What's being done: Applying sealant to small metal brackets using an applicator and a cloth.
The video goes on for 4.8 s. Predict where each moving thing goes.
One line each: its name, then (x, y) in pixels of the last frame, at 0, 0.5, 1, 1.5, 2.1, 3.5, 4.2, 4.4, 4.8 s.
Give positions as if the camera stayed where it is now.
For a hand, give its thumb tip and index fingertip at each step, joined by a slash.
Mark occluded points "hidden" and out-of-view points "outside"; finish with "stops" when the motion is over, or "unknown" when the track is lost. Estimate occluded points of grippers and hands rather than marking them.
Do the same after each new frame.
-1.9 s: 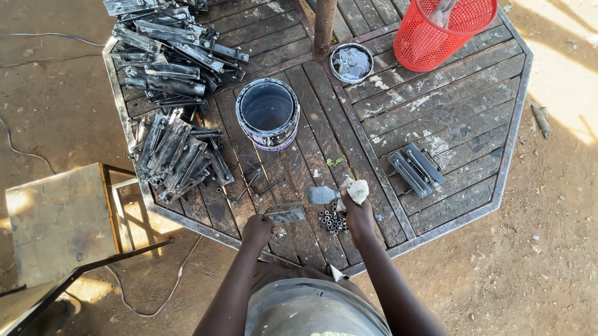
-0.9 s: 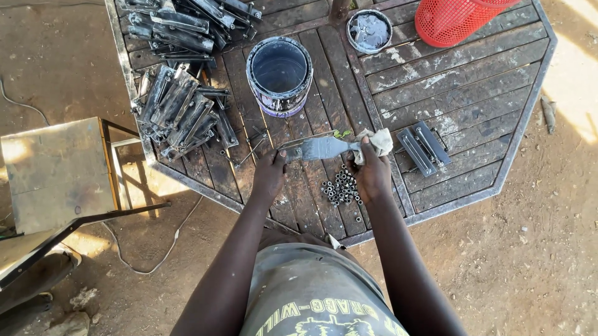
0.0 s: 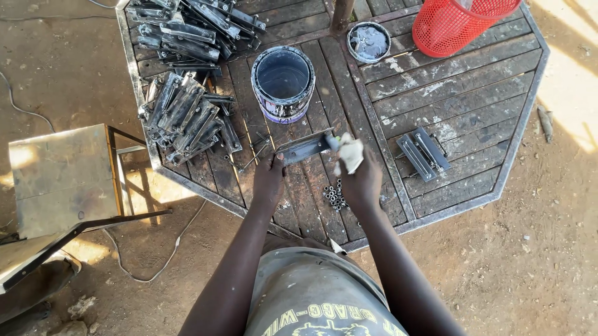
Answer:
grey-coated paintbrush: (331, 142) (331, 104) (277, 77) (313, 69) (321, 101) (300, 151) (301, 147) (318, 130) (306, 118)
white cloth: (349, 153) (370, 98) (282, 64) (354, 54) (361, 77) (324, 146) (338, 135) (364, 126) (353, 119)
metal angle bracket with holes: (304, 148) (273, 148) (252, 134) (265, 121) (288, 119) (295, 152) (289, 149) (289, 145) (288, 137)
left hand: (278, 154)/(286, 161) (255, 168)/(263, 171) (235, 149)/(241, 156) (235, 136)/(246, 147) (262, 131)/(271, 139) (281, 157)/(288, 167) (274, 164)/(284, 168) (270, 162)/(279, 166) (268, 153)/(276, 158)
right hand: (340, 160)/(351, 148) (353, 101)/(357, 100) (280, 68)/(291, 70) (339, 56)/(339, 63) (345, 83)/(346, 86) (319, 161)/(320, 135) (316, 143)/(322, 137) (337, 131)/(344, 131) (333, 118)/(337, 118)

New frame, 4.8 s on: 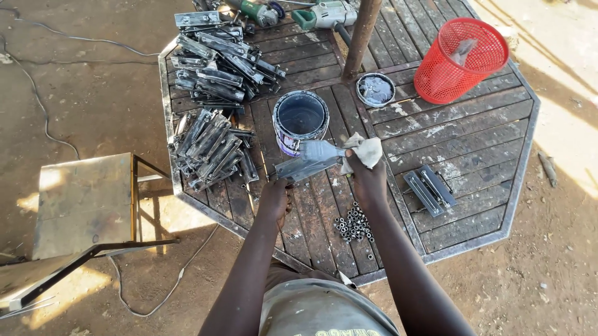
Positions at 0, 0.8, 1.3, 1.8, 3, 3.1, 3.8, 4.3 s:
grey-coated paintbrush: (323, 150) (355, 138) (351, 142) (367, 136) (346, 154) (365, 150) (363, 152) (325, 172)
white cloth: (365, 152) (382, 150) (387, 146) (407, 142) (389, 139) (405, 136) (384, 155) (344, 167)
metal angle bracket with holes: (305, 167) (304, 162) (306, 160) (310, 157) (326, 155) (325, 156) (302, 156) (310, 173)
left hand: (286, 181)/(293, 186) (288, 180)/(292, 184) (287, 179)/(290, 183) (290, 175)/(292, 179) (305, 161)/(309, 164) (300, 161)/(303, 164) (285, 155)/(281, 160) (297, 162)/(291, 166)
right hand: (347, 151)/(350, 151) (363, 155)/(374, 155) (371, 148)/(375, 146) (389, 141)/(390, 143) (372, 143)/(372, 148) (385, 143)/(388, 140) (376, 163)/(381, 151) (338, 177)/(341, 164)

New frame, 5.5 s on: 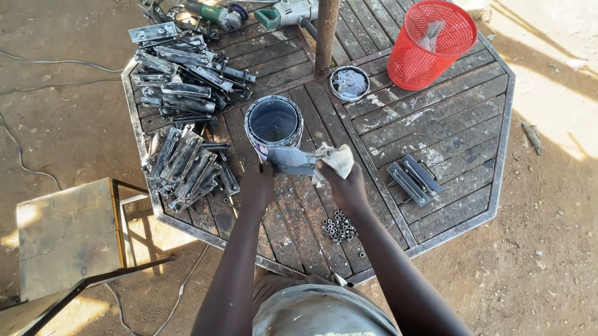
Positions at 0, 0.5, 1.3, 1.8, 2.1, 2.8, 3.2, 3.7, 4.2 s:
grey-coated paintbrush: (295, 158) (368, 138) (295, 164) (346, 176) (334, 176) (295, 136) (295, 172) (310, 107) (293, 107)
white cloth: (337, 161) (414, 138) (340, 126) (380, 162) (370, 175) (338, 119) (337, 167) (339, 128) (312, 131)
metal angle bracket with holes: (292, 165) (283, 167) (289, 188) (271, 178) (245, 172) (267, 171) (256, 165) (246, 177) (234, 182)
left hand: (265, 165)/(273, 180) (248, 165)/(254, 175) (264, 192)/(267, 197) (237, 192)/(241, 195) (273, 204)/(269, 203) (284, 206)/(281, 207) (285, 198)/(281, 198) (265, 207)/(263, 208) (251, 211)/(251, 212)
right hand: (316, 165)/(319, 154) (396, 136)/(397, 137) (324, 139)/(322, 133) (365, 166)/(367, 168) (357, 176)/(359, 178) (321, 124)/(321, 126) (322, 166)/(323, 169) (336, 130)/(335, 133) (306, 131)/(313, 133)

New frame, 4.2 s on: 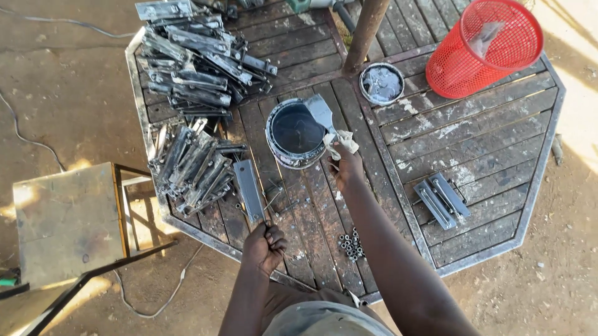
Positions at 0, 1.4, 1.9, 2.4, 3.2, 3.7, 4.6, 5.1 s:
metal angle bracket with holes: (249, 191) (241, 177) (249, 174) (278, 178) (294, 182) (298, 182) (321, 225) (319, 241)
metal strip with two long bolts: (274, 196) (269, 193) (305, 210) (331, 183) (348, 200) (349, 208) (321, 237) (311, 238)
left hand: (266, 224)/(267, 227) (236, 206)/(238, 214) (268, 207)/(264, 214) (296, 218)/(290, 221) (309, 229)/(304, 229) (308, 227)/(304, 230) (304, 237)/(311, 246) (297, 233)/(295, 240)
right hand: (334, 143)/(339, 143) (284, 211)/(283, 209) (316, 214)/(316, 215) (340, 177)/(328, 185) (355, 190)/(342, 196) (358, 195)/(346, 202) (330, 218)/(323, 196) (327, 233)/(327, 227)

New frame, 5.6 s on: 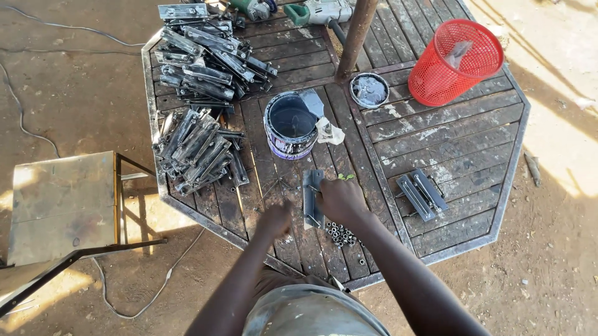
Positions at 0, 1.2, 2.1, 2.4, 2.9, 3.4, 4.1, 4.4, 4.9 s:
grey-coated paintbrush: (314, 105) (314, 105) (345, 125) (325, 167) (312, 183) (318, 182) (291, 117) (300, 113) (309, 127)
white cloth: (329, 132) (329, 132) (375, 143) (358, 184) (346, 193) (353, 190) (297, 103) (313, 96) (330, 112)
metal angle bracket with holes: (313, 198) (282, 183) (255, 137) (263, 143) (265, 148) (264, 152) (239, 169) (239, 164) (247, 165)
metal strip with two long bolts: (316, 191) (281, 174) (263, 145) (271, 147) (273, 147) (273, 151) (253, 167) (251, 162) (260, 163)
left hand: (291, 202)/(294, 223) (290, 189)/(261, 192) (263, 164)/(232, 133) (275, 170)/(240, 139) (280, 174)/(242, 142) (273, 176)/(241, 144) (248, 197)/(225, 160) (248, 190)/(225, 155) (256, 193)/(233, 156)
right hand: (318, 197)/(327, 197) (318, 163)/(323, 168) (364, 140)/(373, 133) (359, 173)/(358, 173) (344, 185)/(345, 187) (349, 182)/(351, 181) (294, 105)/(302, 100) (309, 99)/(315, 96) (326, 115)/(328, 115)

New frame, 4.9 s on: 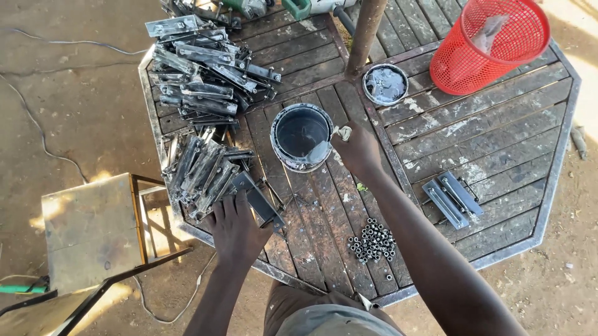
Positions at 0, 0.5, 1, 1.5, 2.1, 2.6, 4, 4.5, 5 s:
grey-coated paintbrush: (320, 150) (335, 196) (341, 203) (336, 204) (358, 205) (339, 220) (355, 212) (346, 164) (331, 121)
white cloth: (343, 133) (370, 201) (378, 210) (372, 209) (392, 214) (365, 232) (385, 228) (370, 190) (328, 156)
metal angle bracket with holes: (257, 198) (262, 191) (276, 184) (278, 181) (277, 202) (310, 216) (308, 201) (292, 198) (267, 198)
metal strip with two long bolts: (271, 194) (271, 188) (286, 180) (289, 177) hidden hidden hidden hidden hidden
left hand: (269, 227)/(241, 191) (281, 214)/(235, 193) (295, 207)/(247, 183) (304, 205)/(253, 180) (292, 213)/(255, 187) (301, 208)/(284, 194) (322, 201)/(280, 187) (298, 196)/(263, 197) (275, 197)/(244, 210)
right hand: (338, 136)/(341, 133) (370, 187)/(367, 191) (375, 199)/(377, 207) (368, 196)/(370, 202) (380, 209)/(382, 203) (354, 232)/(359, 220) (375, 227)/(383, 216) (372, 185)/(375, 184) (330, 148)/(340, 147)

